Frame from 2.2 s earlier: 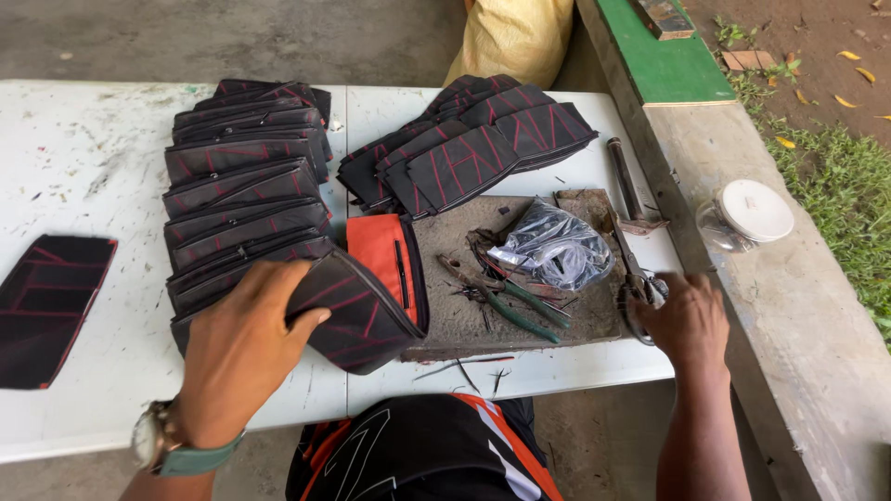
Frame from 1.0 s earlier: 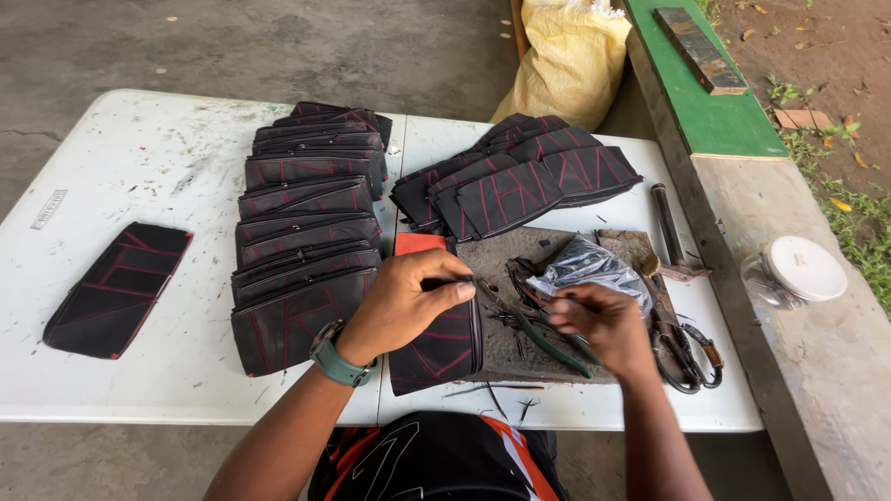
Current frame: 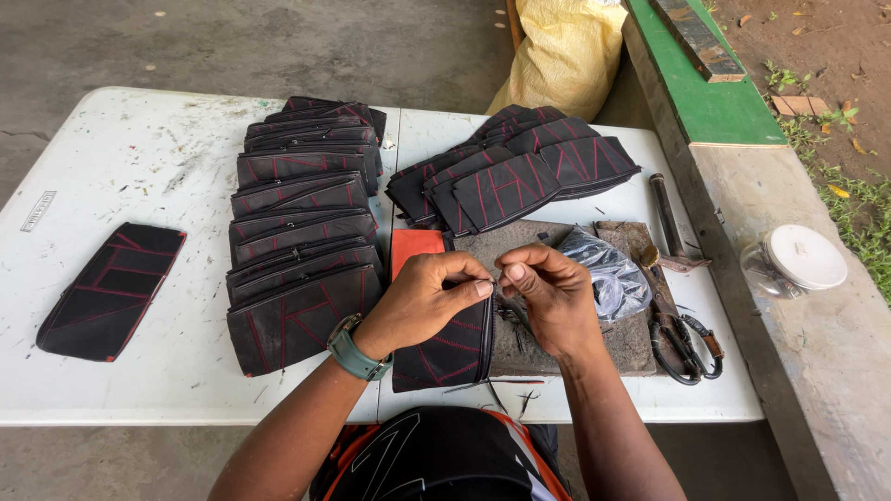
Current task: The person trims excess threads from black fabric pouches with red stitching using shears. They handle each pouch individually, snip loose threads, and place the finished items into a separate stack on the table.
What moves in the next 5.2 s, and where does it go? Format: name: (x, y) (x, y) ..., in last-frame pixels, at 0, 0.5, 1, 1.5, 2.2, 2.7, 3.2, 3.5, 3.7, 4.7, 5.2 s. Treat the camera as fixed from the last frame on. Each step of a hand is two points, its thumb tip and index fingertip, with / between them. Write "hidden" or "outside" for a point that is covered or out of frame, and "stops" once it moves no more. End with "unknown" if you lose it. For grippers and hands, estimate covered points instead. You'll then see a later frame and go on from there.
black zip pouch with red stitching and orange lining: (443, 334) (439, 336) (441, 337) (443, 336) (445, 340) (323, 296) (473, 385) (484, 370) (479, 363) (473, 376) (477, 376)
small metal zipper slider: (498, 276) (490, 275) (492, 277) (500, 286) (502, 298) (492, 285) (484, 272) (479, 265) (496, 284) (505, 307) (513, 306)
left hand: (492, 289)/(490, 289) (485, 284)/(485, 283) (483, 284)/(482, 285) (492, 291)/(489, 294) (497, 300)/(495, 296) (242, 186)/(245, 184) (341, 213)/(352, 226) (470, 272)/(477, 272) (484, 291)/(492, 289) (493, 310)/(494, 311) (500, 310)/(504, 309)
right hand: (514, 268)/(504, 260) (497, 275)/(488, 263) (516, 263)/(506, 257) (512, 287)/(504, 279) (512, 302)/(517, 269) (450, 317)/(441, 290) (568, 298)/(568, 279) (532, 295)/(526, 278) (518, 303)/(508, 279) (517, 317)/(500, 289) (524, 315)/(515, 287)

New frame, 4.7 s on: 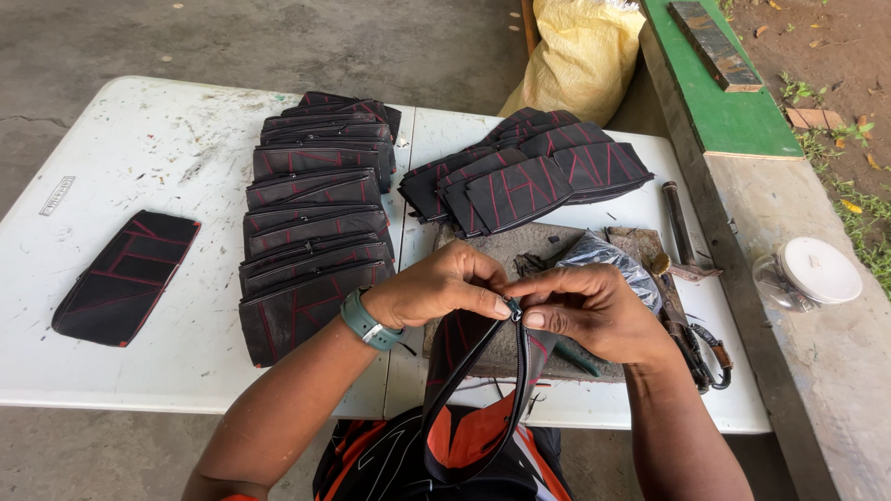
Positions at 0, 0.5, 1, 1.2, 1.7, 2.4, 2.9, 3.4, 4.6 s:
black zip pouch with red stitching and orange lining: (480, 379) (484, 378) (480, 388) (479, 388) (479, 386) (484, 382) (486, 383) (486, 397) (500, 315)
small metal zipper slider: (514, 310) (523, 309) (521, 319) (516, 319) (516, 314) (519, 307) (521, 305) (533, 317) (532, 304)
left hand: (502, 313)/(503, 314) (509, 313)/(513, 312) (510, 327)/(507, 325) (508, 330)/(503, 328) (503, 314)/(507, 313) (503, 309)/(510, 304) (504, 304)/(509, 302) (516, 308)/(518, 308) (488, 234)/(491, 237)
right hand: (526, 320)/(510, 292) (533, 319)/(524, 291) (534, 321)/(528, 297) (531, 323)/(523, 301) (527, 318)/(522, 296) (533, 318)/(526, 288) (533, 313)/(531, 284) (540, 328)/(550, 319) (549, 296)/(580, 275)

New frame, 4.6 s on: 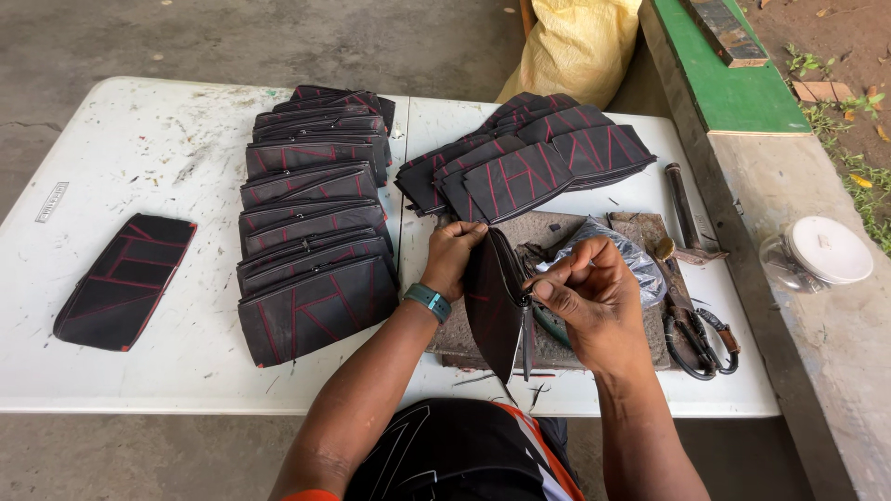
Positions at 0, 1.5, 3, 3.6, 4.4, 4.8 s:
black zip pouch with red stitching and orange lining: (497, 306) (573, 299) (518, 286) (530, 282) (524, 311) (506, 307)
left hand: (484, 224)/(487, 228) (625, 363)/(609, 273) (517, 295)/(513, 296) (524, 272)/(508, 273) (522, 302)/(511, 292) (510, 274)/(502, 282)
right hand: (543, 286)/(575, 263) (630, 288)/(606, 298) (522, 302)/(532, 294) (516, 295)/(523, 294) (527, 297)/(525, 304) (515, 291)/(515, 303)

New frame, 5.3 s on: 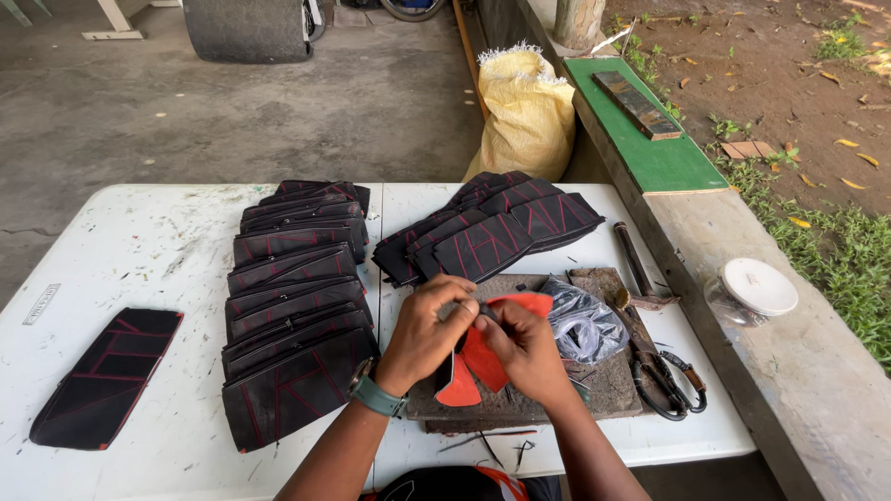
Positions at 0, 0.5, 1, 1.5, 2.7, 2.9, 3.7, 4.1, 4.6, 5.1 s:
black zip pouch with red stitching and orange lining: (480, 348) (493, 337) (458, 300) (467, 271) (474, 286) (487, 281) (470, 273) (446, 266) (398, 266) (375, 262)
green-handled pliers: (575, 385) (575, 385) (575, 385) (575, 385) (575, 385) (575, 385) (575, 385) (575, 385) (508, 368) (510, 365)
left hand: (473, 304)/(472, 302) (481, 320)/(482, 289) (443, 285)/(428, 278) (397, 297)/(397, 302) (402, 292)/(396, 278) (430, 293)/(424, 284) (388, 277)/(385, 273) (376, 278)/(371, 277) (390, 286)/(384, 278) (385, 286)/(371, 273)
right hand: (479, 321)/(482, 323) (491, 309)/(492, 296) (536, 310)/(528, 299) (513, 307)/(525, 298) (519, 332)/(511, 321) (520, 331)/(512, 319) (521, 323)/(513, 310) (504, 313)/(499, 314) (535, 416)/(538, 375) (545, 385)/(530, 374)

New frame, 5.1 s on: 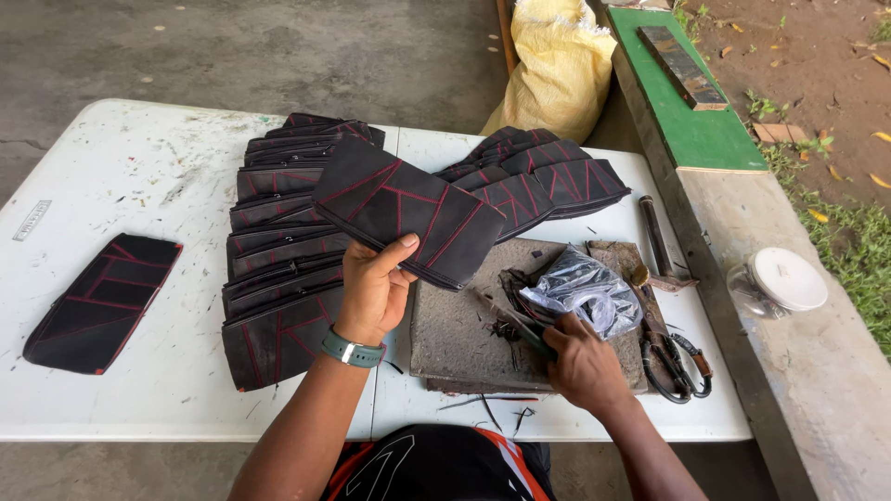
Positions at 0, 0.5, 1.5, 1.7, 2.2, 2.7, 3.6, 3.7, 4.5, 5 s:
black zip pouch with red stitching and orange lining: (406, 212) (418, 184) (434, 177) (437, 180) (436, 186) (450, 204) (485, 290) (485, 286) (459, 287) (456, 309)
green-handled pliers: (529, 331) (523, 319) (503, 324) (501, 328) (507, 331) (526, 339) (624, 273) (624, 271) (552, 328) (584, 317)
left hand: (414, 237)/(401, 222) (424, 225)/(412, 196) (438, 217)/(429, 183) (439, 218)/(431, 182) (441, 227)/(432, 188) (411, 185)/(410, 173) (462, 272)/(470, 246) (466, 277)/(473, 251) (433, 295)/(434, 273) (448, 303)/(458, 278)
right hand: (560, 354)/(545, 342) (544, 379)/(511, 342) (498, 358)/(496, 349) (498, 361)/(489, 343) (502, 362)/(501, 358) (530, 369)/(535, 353) (634, 316)/(644, 282) (637, 319)/(649, 284) (558, 361)/(576, 353) (590, 356)/(597, 323)

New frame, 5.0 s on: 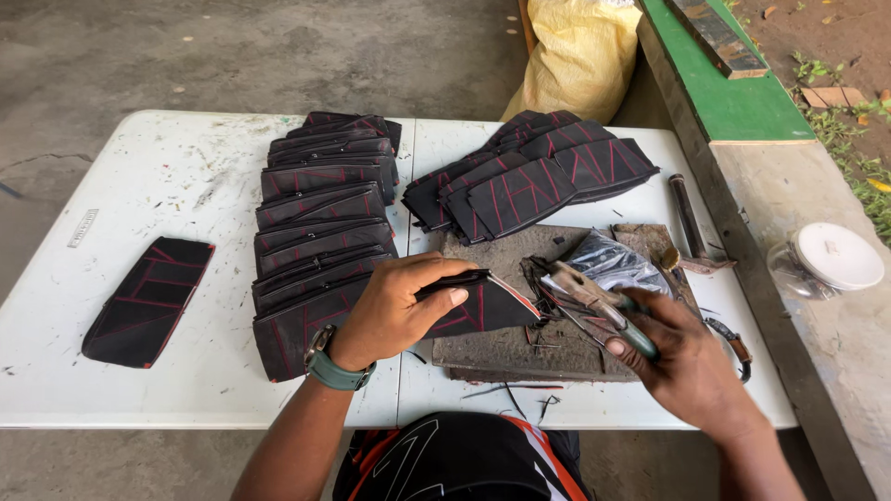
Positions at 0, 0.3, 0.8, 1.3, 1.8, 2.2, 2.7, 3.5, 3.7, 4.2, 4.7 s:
black zip pouch with red stitching and orange lining: (466, 302) (465, 307) (461, 309) (463, 337) (467, 340) (463, 348) (449, 367) (418, 246) (437, 252) (457, 257) (466, 271)
large black-handled shears: (724, 342) (724, 342) (724, 342) (724, 342) (724, 342) (724, 342) (724, 342) (724, 342) (679, 324) (705, 330) (642, 269)
green-handled pliers: (601, 306) (579, 299) (577, 311) (587, 311) (569, 318) (564, 318) (550, 345) (555, 329) (555, 329) (555, 329) hidden
left hand: (457, 296)/(466, 271) (476, 302)/(485, 275) (474, 307)/(491, 278) (485, 315)/(489, 287) (487, 317)/(493, 294) (489, 316)/(496, 295) (464, 344)/(472, 311) (415, 264)/(400, 230) (437, 274)/(425, 237) (459, 280)/(454, 255) (417, 268)/(418, 255)
right hand: (609, 346)/(616, 311) (602, 341)/(602, 301) (608, 347)/(611, 314) (607, 348)/(611, 315) (591, 355)/(597, 323) (582, 349)/(588, 329) (564, 370)/(573, 360) (676, 323)/(684, 305) (694, 355)/(717, 338) (678, 356)/(695, 357) (547, 299)/(575, 289)

